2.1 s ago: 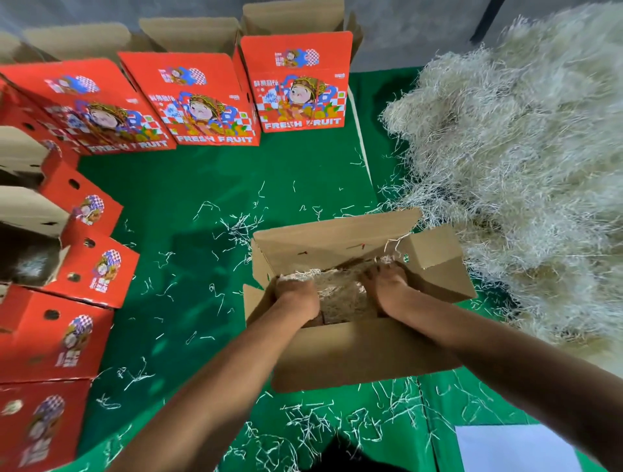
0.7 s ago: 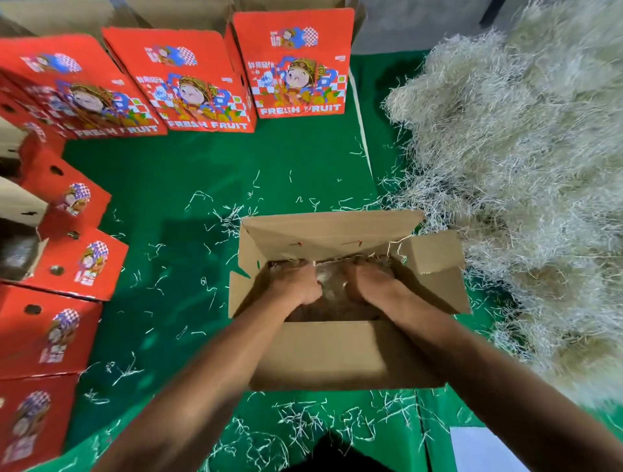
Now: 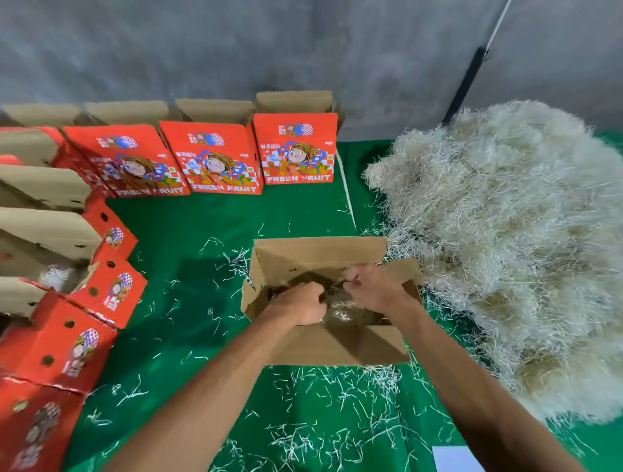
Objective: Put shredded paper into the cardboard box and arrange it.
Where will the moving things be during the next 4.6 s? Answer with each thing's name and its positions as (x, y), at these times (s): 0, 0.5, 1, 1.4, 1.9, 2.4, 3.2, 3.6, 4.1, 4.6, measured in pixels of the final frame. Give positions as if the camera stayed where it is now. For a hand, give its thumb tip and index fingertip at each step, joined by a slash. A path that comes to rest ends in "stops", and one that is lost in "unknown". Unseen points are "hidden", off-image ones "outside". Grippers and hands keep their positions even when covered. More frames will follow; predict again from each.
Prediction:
red cardboard fruit box: (328, 302) (321, 296) (322, 296) (292, 265) (225, 224) (158, 221) (59, 209) (47, 203) (79, 214) (79, 214)
red cardboard fruit box: (47, 158) (47, 158) (47, 158) (47, 158) (47, 158) (47, 158) (47, 158) (47, 158) (29, 173) (74, 179)
bunch of pale shredded paper: (336, 307) (328, 307) (319, 296) (312, 268) (245, 225) (177, 213) (54, 216) (86, 217) (79, 215) (79, 215)
left hand: (322, 305)/(320, 309) (378, 367)/(360, 337) (330, 329)/(363, 317) (277, 275)/(310, 278) (205, 228)/(223, 225) (134, 217)/(146, 219) (97, 214)/(102, 221) (64, 177)/(69, 183) (41, 149)/(40, 151) (89, 157)/(89, 154)
right hand: (351, 283)/(350, 290) (397, 277)/(405, 263) (394, 282)/(399, 278) (344, 245)/(348, 246) (267, 203)/(272, 208) (202, 195)/(203, 204) (121, 206)/(116, 211) (76, 175)/(83, 157) (48, 150)/(50, 141) (91, 144)/(94, 144)

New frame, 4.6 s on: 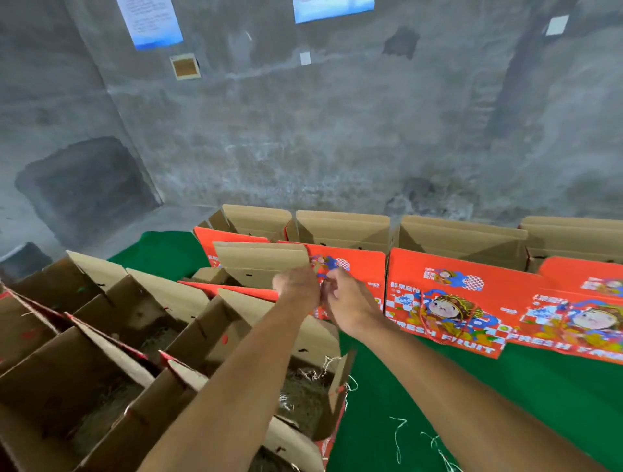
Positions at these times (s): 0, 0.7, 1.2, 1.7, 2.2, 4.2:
red cardboard fruit box: (255, 280) outside outside outside outside outside
left hand: (307, 290)/(304, 282) outside unknown
right hand: (326, 284)/(325, 281) outside unknown

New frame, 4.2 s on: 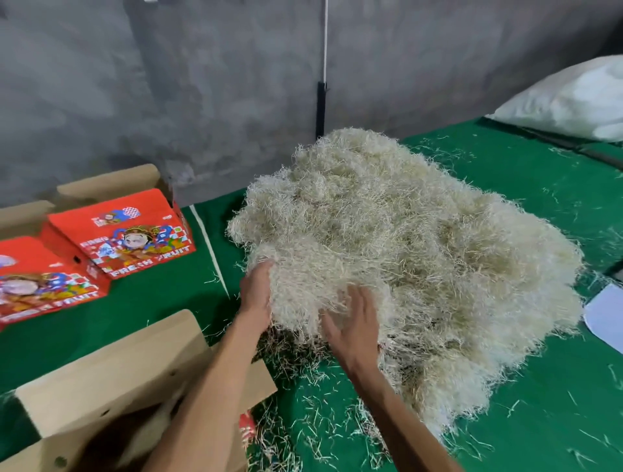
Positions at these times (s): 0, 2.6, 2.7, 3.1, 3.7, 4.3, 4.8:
bunch of pale shredded paper: (307, 290) (55, 448) (53, 451) (48, 453) (77, 439) (86, 464) (82, 465)
left hand: (275, 257)/(271, 258) outside/(35, 455) outside outside outside (20, 442)/(12, 427) (3, 459)/(8, 462)
right hand: (325, 308)/(354, 284) (50, 417)/(106, 365) (123, 354)/(181, 321) (160, 346)/(163, 343) (177, 396)/(157, 416) (120, 415)/(119, 422) (122, 375)/(156, 385)

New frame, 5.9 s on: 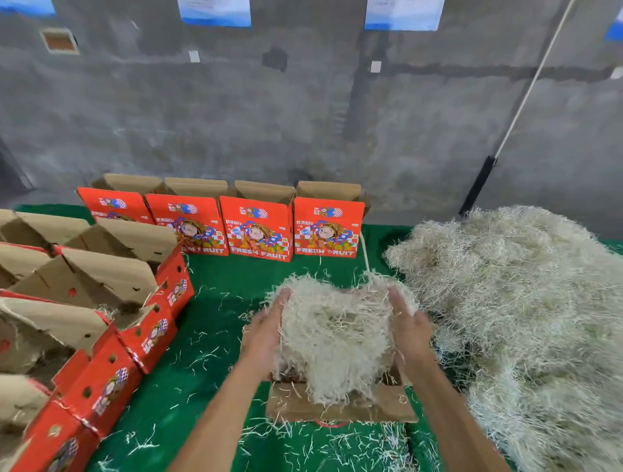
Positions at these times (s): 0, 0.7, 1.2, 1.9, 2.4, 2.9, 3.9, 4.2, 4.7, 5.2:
bunch of pale shredded paper: (336, 336) (342, 333) (346, 340) (334, 334) (324, 358) (337, 374) (322, 364) (322, 376) (332, 372) (335, 379)
left hand: (289, 290)/(288, 310) (319, 318)/(302, 321) (328, 326)/(316, 321) (297, 309)/(294, 305) (329, 351)/(332, 347) (307, 374)/(315, 369) (307, 377)/(305, 375) (299, 388)/(298, 381) (312, 386)/(309, 390) (312, 387)/(311, 385)
right hand: (389, 288)/(386, 309) (369, 300)/(362, 328) (378, 314)/(377, 311) (401, 299)/(377, 303) (346, 357)/(339, 346) (351, 378)/(348, 372) (327, 382)/(327, 382) (341, 399)/(348, 392) (351, 370)/(349, 371) (358, 378)/(357, 375)

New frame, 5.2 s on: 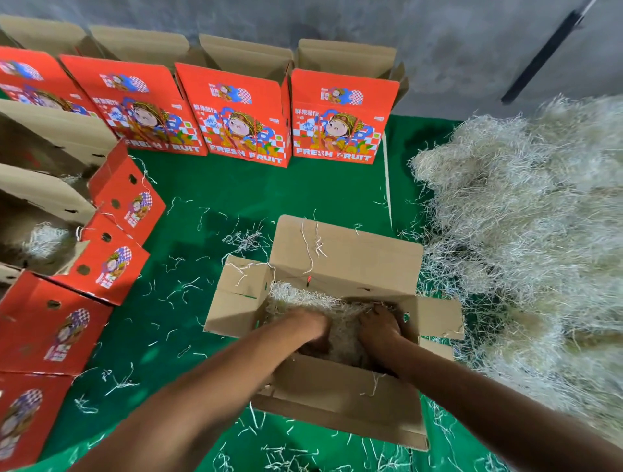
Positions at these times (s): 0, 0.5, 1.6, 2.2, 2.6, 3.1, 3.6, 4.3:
bunch of pale shredded paper: (336, 324) (328, 316) (317, 329) (325, 337) stops
left hand: (308, 333)/(307, 328) (312, 327)/(318, 325) (282, 332)/(281, 318) (297, 321)/(296, 317) (285, 339)/(294, 322) (300, 328)/(283, 313) (296, 324)/(288, 315) (295, 330)/(292, 324)
right hand: (363, 327)/(361, 318) (349, 338)/(348, 337) (330, 366)/(336, 364) (344, 324)/(341, 318) (345, 347)/(343, 324) (335, 345)/(350, 333) (366, 324)/(361, 325) (350, 342)/(353, 345)

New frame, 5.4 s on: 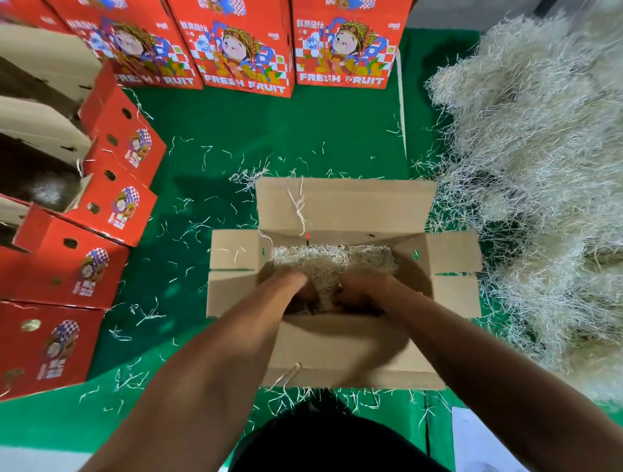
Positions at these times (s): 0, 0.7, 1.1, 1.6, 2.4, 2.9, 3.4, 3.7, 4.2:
red cardboard fruit box: (346, 280) (341, 278) (342, 280) (341, 276) (349, 263) (343, 248) (345, 272) (348, 280) (338, 267)
bunch of pale shredded paper: (329, 272) (341, 276) (335, 279) (334, 279) (339, 255) (338, 261) (324, 280) (306, 279) hidden
left hand: (303, 298)/(295, 297) (313, 290)/(303, 287) (309, 315)/(302, 321) (296, 296)/(293, 302) (307, 263)/(309, 255) (320, 259)/(307, 253) (322, 267)/(320, 262) (274, 234)/(261, 204) (239, 231)/(186, 222)
right hand: (340, 297)/(342, 298) (370, 297)/(376, 299) (366, 305)/(366, 298) (368, 283)/(366, 280) (331, 279)/(324, 258) (361, 266)/(363, 261) (321, 356)/(335, 307) (318, 324)/(327, 313) (393, 263)/(468, 229)

